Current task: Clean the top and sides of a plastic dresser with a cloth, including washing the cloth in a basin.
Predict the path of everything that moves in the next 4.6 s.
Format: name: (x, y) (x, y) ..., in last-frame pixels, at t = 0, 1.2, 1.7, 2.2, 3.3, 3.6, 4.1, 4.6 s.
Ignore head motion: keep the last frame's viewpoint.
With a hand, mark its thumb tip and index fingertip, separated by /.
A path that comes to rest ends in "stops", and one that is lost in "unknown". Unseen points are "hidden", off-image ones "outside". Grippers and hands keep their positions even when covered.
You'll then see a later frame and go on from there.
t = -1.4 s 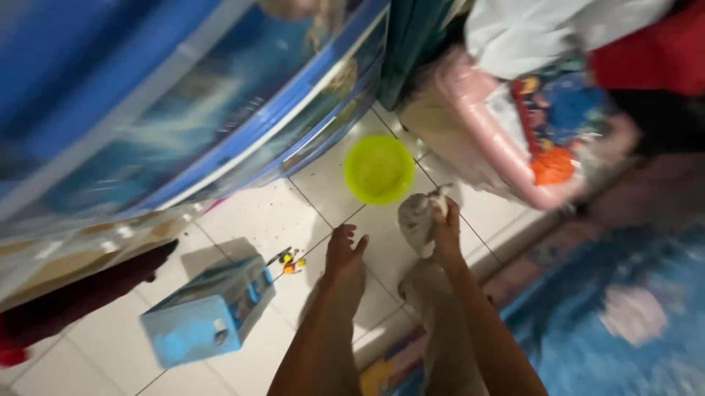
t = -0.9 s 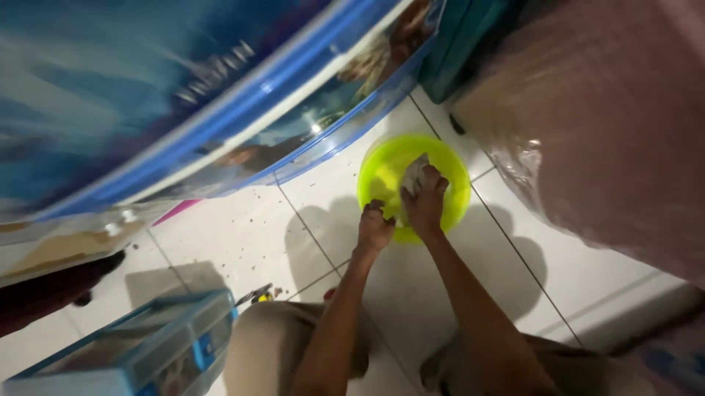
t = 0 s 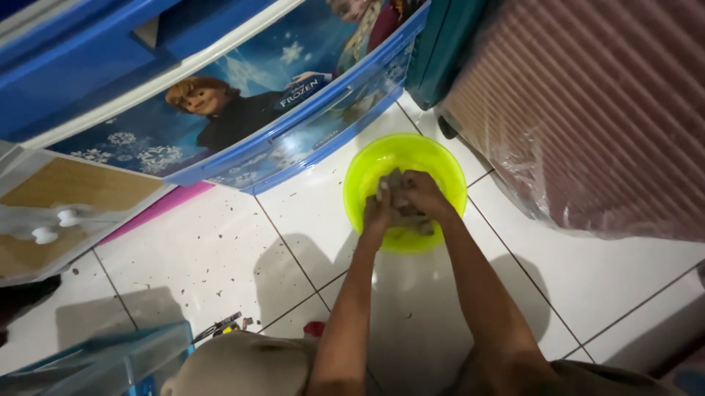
beige cleaning cloth: (401, 200) (384, 209) (394, 190) (397, 191) (394, 193) (406, 178) (397, 177) (386, 195)
left hand: (387, 185)/(373, 192) (373, 191)/(369, 180) (392, 197)/(392, 186) (393, 188)/(392, 185) (379, 173)/(384, 166) (354, 167)/(358, 165) (388, 188)/(387, 173) (387, 185)/(383, 168)
right hand: (394, 190)/(399, 188) (385, 186)/(384, 180) (392, 196)/(390, 185) (411, 189)/(403, 186) (432, 157)/(435, 155) (467, 141)/(470, 139) (387, 197)/(397, 165) (399, 199)/(392, 168)

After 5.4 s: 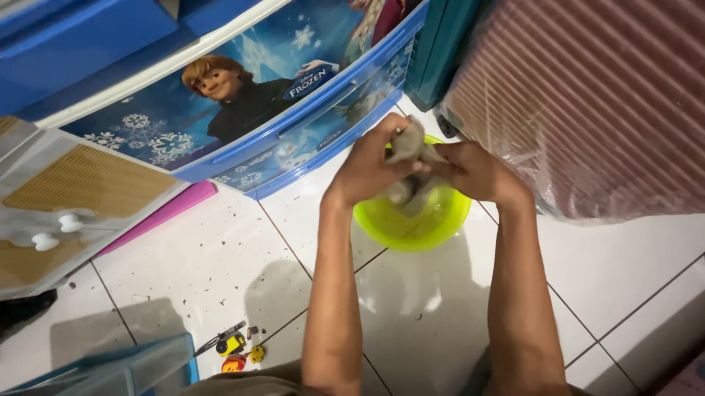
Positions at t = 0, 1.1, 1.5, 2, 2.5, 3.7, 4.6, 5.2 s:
beige cleaning cloth: (410, 167) (405, 186) (408, 191) (420, 159) (391, 184) (400, 184) (410, 192) (406, 186)
left hand: (420, 165)/(412, 134) (403, 225)/(394, 203) (421, 208)/(381, 154) (400, 180)/(396, 153) (379, 171)/(385, 163) (423, 199)/(412, 184) (425, 203)/(422, 194) (428, 202)/(418, 197)
right hand: (425, 170)/(420, 161) (403, 210)/(401, 179) (425, 173)/(412, 164) (457, 145)/(455, 129) (437, 171)/(403, 183) (408, 167)/(399, 162) (395, 174)/(415, 173) (399, 172)/(407, 173)

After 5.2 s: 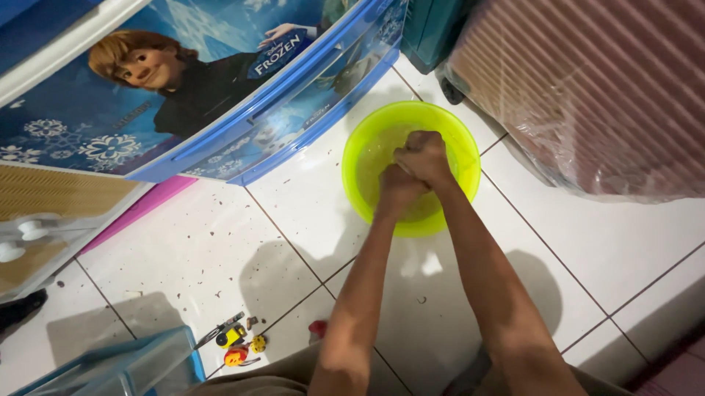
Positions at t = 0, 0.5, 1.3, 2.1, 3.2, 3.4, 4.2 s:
beige cleaning cloth: (408, 168) (406, 166) (415, 156) (403, 145) (443, 170) (436, 170) (412, 162)
left hand: (431, 185)/(420, 179) (430, 174)/(423, 168) (432, 183)/(435, 175) (428, 167)/(406, 155) (454, 187)/(447, 158) (449, 184)/(434, 175) (432, 184)/(424, 185)
right hand: (399, 152)/(408, 154) (400, 147)/(408, 148) (444, 155)/(413, 116) (398, 141)/(406, 134) (427, 114)/(447, 147) (416, 119)/(422, 148) (405, 136)/(407, 153)

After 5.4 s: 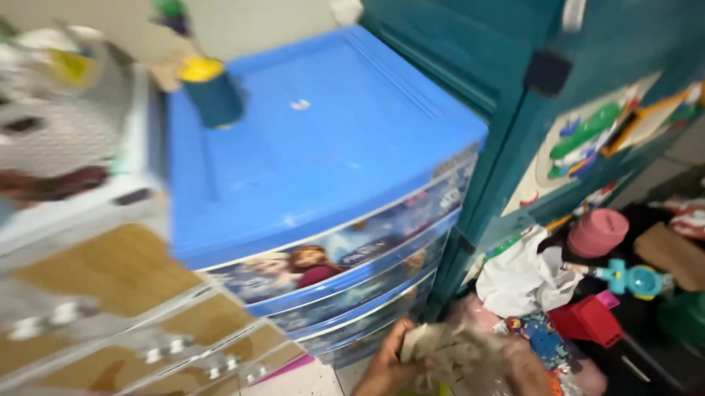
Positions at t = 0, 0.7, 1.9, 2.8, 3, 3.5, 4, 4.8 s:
beige cleaning cloth: (457, 354) (249, 264) (288, 74) (304, 72) (301, 71) (301, 59) (295, 57) (296, 76)
teal and yellow pump bottle with green top: (209, 86) (209, 86) (209, 86) (209, 86) (209, 86) (209, 86) (209, 86) (117, 35)
left hand: (433, 367)/(423, 333) outside (240, 109)/(218, 57) (230, 80)/(167, 27) (230, 84)/(165, 28) (213, 82)/(149, 25) (162, 24)/outside outside

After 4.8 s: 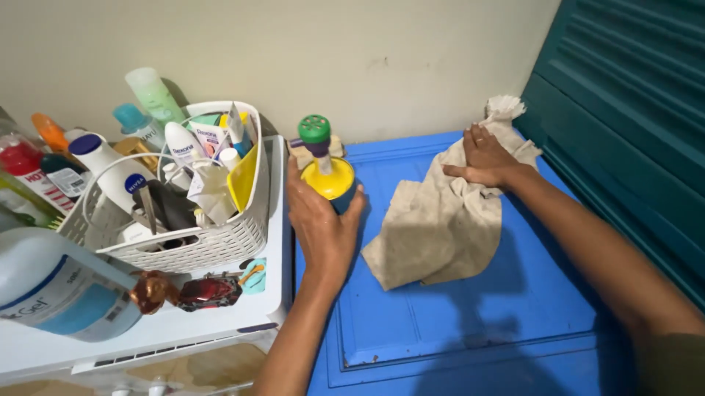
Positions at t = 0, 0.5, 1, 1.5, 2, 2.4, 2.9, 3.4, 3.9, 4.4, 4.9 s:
beige cleaning cloth: (446, 215) (406, 228) (399, 228) (420, 220) (425, 208) (439, 223) (450, 210) (442, 225) (410, 229) (418, 224) (404, 232)
teal and yellow pump bottle with green top: (327, 179) (322, 182) (327, 188) (340, 191) (338, 193) (341, 194) (337, 194) (322, 185) (317, 184) (296, 189) (267, 201)
left hand: (361, 191)/(294, 160) (354, 192)/(282, 163) (356, 204)/(294, 172) (364, 215)/(306, 178) (364, 214)/(307, 178) (368, 212)/(310, 179) (364, 212)/(305, 184) (353, 195)/(287, 183) (347, 192)/(284, 183) (340, 207)/(241, 174) (317, 228)/(201, 188)
right hand: (443, 171)/(468, 130) (361, 190)/(362, 146) (371, 194)/(372, 157) (444, 171)/(471, 150) (454, 164)/(494, 163) (553, 242)/(560, 241) (533, 157)/(534, 126) (442, 172)/(453, 163) (360, 180)/(352, 174) (379, 180)/(380, 166) (348, 192)/(331, 169)

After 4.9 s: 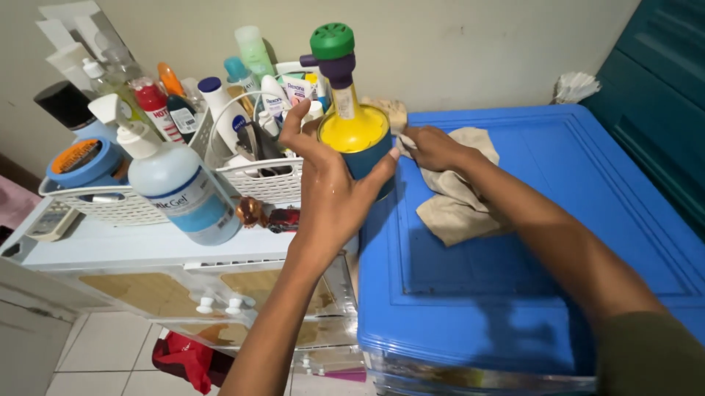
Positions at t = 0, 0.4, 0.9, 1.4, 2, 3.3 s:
beige cleaning cloth: (457, 192) (456, 184) (459, 187) (450, 191) (483, 218) (474, 213)
teal and yellow pump bottle with green top: (354, 128) (346, 137) (351, 144) (353, 149) (343, 157) (355, 146)
left hand: (395, 152)/(310, 106) (386, 159)/(304, 116) (388, 167)/(308, 121) (390, 172)/(310, 125) (383, 178)/(301, 135) (389, 165)/(309, 123)
right hand: (407, 150)/(394, 127) (417, 114)/(420, 108) (411, 145)/(402, 128) (406, 157)/(398, 155) (410, 161)/(407, 157) (382, 222)/(379, 208)

